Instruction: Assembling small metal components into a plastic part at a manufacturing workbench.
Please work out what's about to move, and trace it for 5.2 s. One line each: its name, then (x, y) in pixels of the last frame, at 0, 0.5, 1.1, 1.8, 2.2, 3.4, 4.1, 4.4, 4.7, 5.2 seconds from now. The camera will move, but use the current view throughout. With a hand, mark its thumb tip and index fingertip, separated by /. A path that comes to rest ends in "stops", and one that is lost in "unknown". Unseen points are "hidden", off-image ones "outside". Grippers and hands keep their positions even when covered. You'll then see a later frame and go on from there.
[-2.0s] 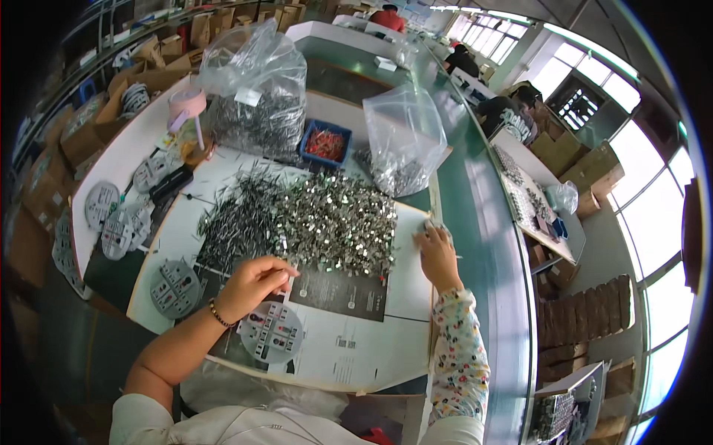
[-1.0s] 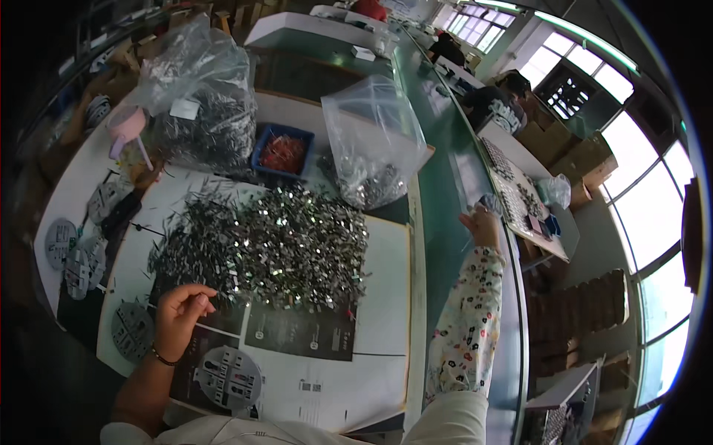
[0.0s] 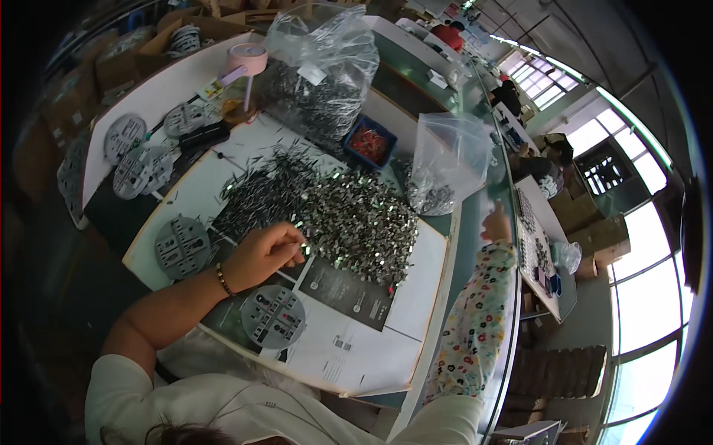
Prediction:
round gray plastic socket plate: (273, 316) (273, 316) (279, 322) (287, 329) (281, 332) (277, 344) (265, 321) stops
small purple-handled screwdriver: hidden hidden (342, 344) (328, 356) (322, 361) (312, 349) (335, 301) (343, 285) (351, 267) (359, 304)
left hand: (293, 250)/(300, 243) (313, 298)/(315, 271) (288, 331)/(307, 305) (281, 331)/(277, 332) (277, 328)/(276, 328) (282, 329)/(283, 327) (280, 310)/(278, 306) (284, 222)/(279, 223) (270, 228)/(270, 231) (271, 282)/(279, 280)
right hand: (487, 220)/(491, 208) (334, 296)/(334, 288) (317, 342)/(318, 333) (296, 371)/(288, 357) (305, 354)/(302, 344) (307, 348)/(296, 338) (301, 342)/(305, 335) (310, 339)/(314, 331) (347, 266)/(349, 258) (351, 304)/(348, 294)

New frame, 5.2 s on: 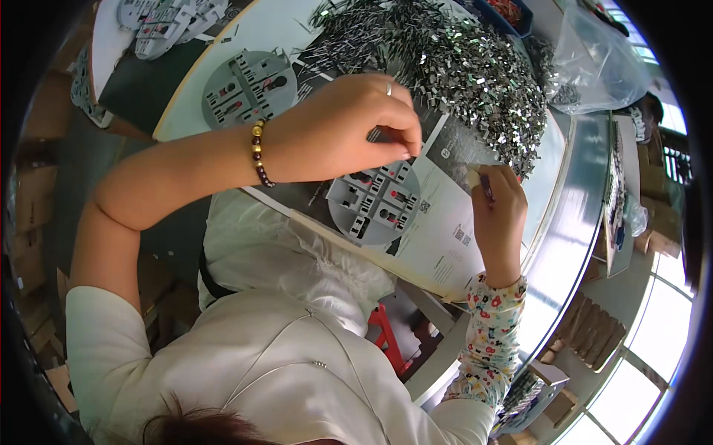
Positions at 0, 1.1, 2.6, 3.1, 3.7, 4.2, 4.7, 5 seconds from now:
round gray plastic socket plate: (373, 198) (384, 201) (376, 221) (387, 221) (390, 187) stops
small purple-handled screwdriver: (487, 189) (443, 222) (440, 210) (444, 213) (423, 228) (418, 226) (435, 234) (455, 246)
left hand: (396, 142)/(412, 141) (374, 196)/(381, 201) (394, 203)/(392, 203) (393, 201)/(390, 202) (379, 219)/(389, 213) (372, 230)/(394, 215) (369, 237)/(392, 217) (369, 238)/(395, 216)
right hand: (476, 187)/(476, 173) (420, 221)/(419, 212) (419, 210)/(412, 205) (423, 216)/(421, 210) (424, 229)/(418, 212) (420, 235)/(409, 215) (414, 221)/(411, 215) (536, 241)/(508, 268)

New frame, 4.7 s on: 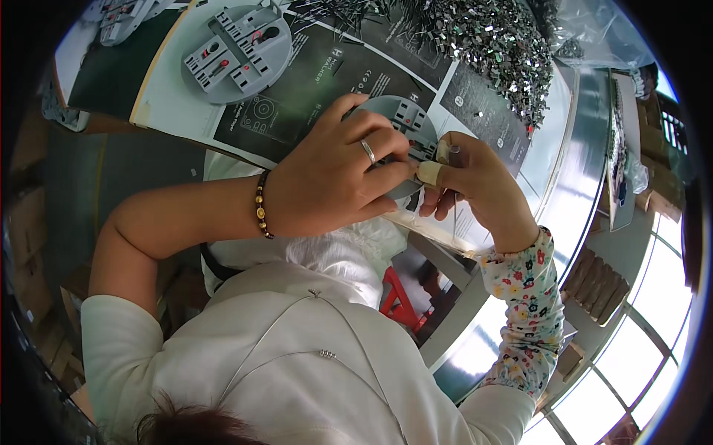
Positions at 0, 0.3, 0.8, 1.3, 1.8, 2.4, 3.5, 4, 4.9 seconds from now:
round gray plastic socket plate: (399, 142) (399, 142) (398, 140) (398, 141) (417, 138) (516, 322) hidden hidden hidden
round gray plastic socket plate: (237, 53) (237, 53) (237, 53) (237, 53) (237, 53) (235, 50) (398, 162) (401, 146) (403, 160)
small purple-handled screwdriver: (455, 187) (485, 199) (446, 172) (443, 191) (531, 215) hidden (496, 193) (431, 225) (460, 200)
left hand: (384, 193)/(409, 171) (384, 195)/(412, 169) (385, 197)/(415, 169) (384, 197)/(416, 169) (413, 203)/(436, 174) (270, 4)/(272, 6) (415, 162)/(434, 152) (388, 161)/(390, 162) (399, 163)/(395, 167)
right hand: (431, 174)/(427, 168) (569, 195)/(541, 222) (543, 143)/(513, 195) (544, 201)/(502, 240) (536, 197)/(528, 169) (536, 327)/(532, 330) (453, 177)/(460, 150) (421, 220)/(419, 201) (439, 189)/(439, 176)

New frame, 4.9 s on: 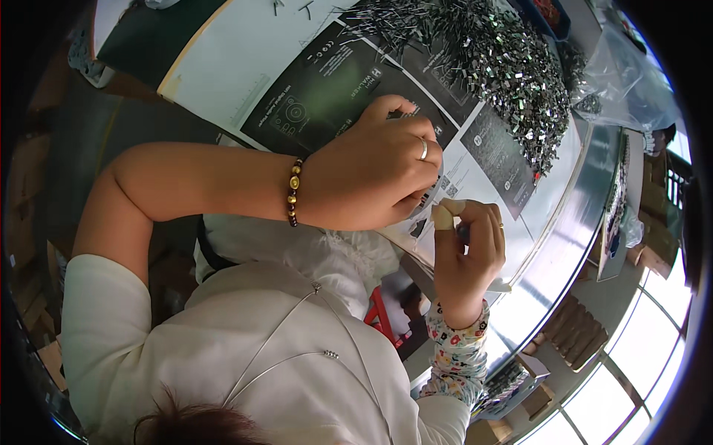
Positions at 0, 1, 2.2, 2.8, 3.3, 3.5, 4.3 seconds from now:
round gray plastic socket plate: (421, 189) (416, 191) (406, 174) (406, 174) (406, 174) (406, 174) (410, 185)
small purple-handled screwdriver: (462, 234) hidden (518, 154) (501, 188) (495, 195) (496, 218) (464, 203)
left hand: (413, 190)/(409, 193) (415, 186)/(418, 185) (398, 57)/(401, 51) (399, 64)/(397, 62) (437, 124)/(448, 124) (419, 168)/(430, 168) (406, 178)/(411, 182)
right hand: (444, 221)/(448, 208) (433, 218)/(430, 206) (517, 148)/(514, 130) (493, 181)/(493, 162) (490, 194)/(494, 174) (478, 207)/(482, 185) (444, 205)/(441, 197)

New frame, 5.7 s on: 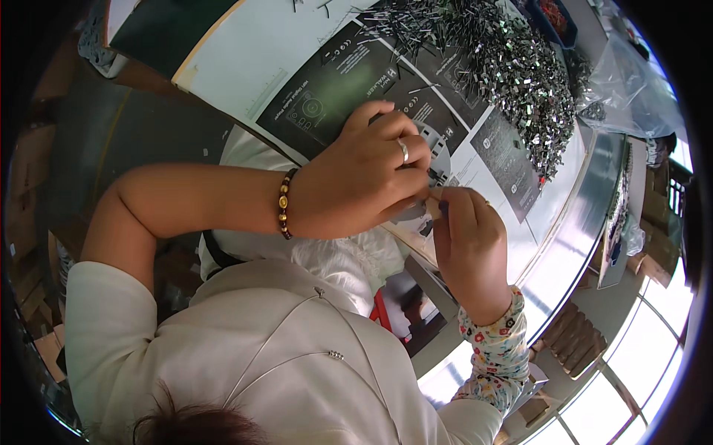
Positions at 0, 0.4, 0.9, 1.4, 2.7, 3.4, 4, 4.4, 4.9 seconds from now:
round gray plastic socket plate: (421, 172) (423, 166) (426, 166) (413, 166) (465, 173) (498, 348) hidden hidden hidden
round gray plastic socket plate: hidden hidden hidden hidden outside outside (426, 152) (425, 185) (429, 151)
small purple-handled screwdriver: (443, 208) (459, 201) (461, 207) (468, 209) (510, 250) hidden hidden (524, 214) (419, 247)
left hand: (407, 195)/(411, 194) (409, 197)/(413, 195) (408, 195)/(414, 195) (383, 213)/(418, 196) (429, 239)/(465, 208) outside (373, 140)/(393, 156) (448, 157)/(464, 155) (402, 159)/(430, 156)
right hand: (441, 214)/(442, 197) (437, 203)/(443, 194) (441, 206)/(436, 195) (550, 222)/(525, 252) (543, 228)/(522, 187) (516, 353)/(521, 350) (521, 159)/(519, 145) (490, 177)/(499, 162) (423, 226)/(424, 210)

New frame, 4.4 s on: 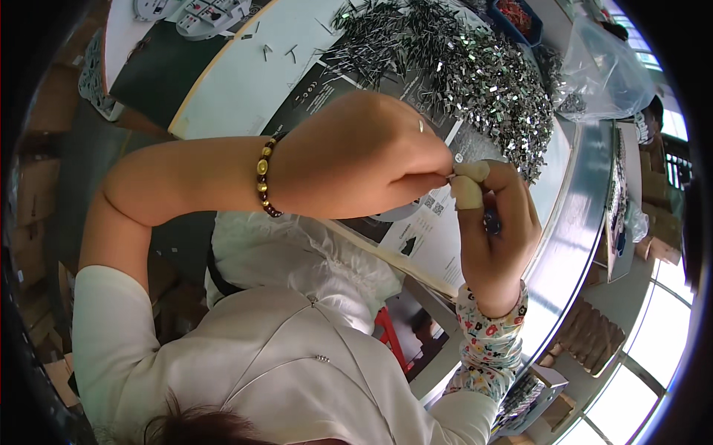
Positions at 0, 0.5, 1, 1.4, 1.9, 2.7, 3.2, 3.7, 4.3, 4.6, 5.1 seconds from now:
round gray plastic socket plate: (392, 207) (399, 174) (397, 190) (398, 212) (413, 206) (408, 205) (410, 204) (407, 210) (402, 215) (414, 202) (388, 195)
small purple-handled screwdriver: (491, 220) (401, 265) (397, 271) (432, 274) (445, 246) (446, 237) (442, 232) (438, 215) (438, 219) (439, 246) (439, 255)
left hand: (412, 178)/(424, 174) (376, 185)/(401, 179) (402, 190)/(407, 189) (402, 202)/(394, 204) (404, 200)/(403, 203) (401, 203)/(399, 202) (405, 200)/(403, 200) (401, 199)/(396, 203) (398, 197)/(404, 198) (400, 195)/(405, 197) (400, 163)/(401, 160)
right hand: (454, 190)/(458, 174) (405, 245)/(400, 230) (404, 248)/(396, 231) (425, 247)/(425, 235) (425, 224)/(429, 217) (429, 232)/(426, 224) (426, 228)/(422, 217) (424, 226)/(423, 217) (423, 221)/(424, 210) (417, 216)/(423, 210) (426, 217)/(428, 214)

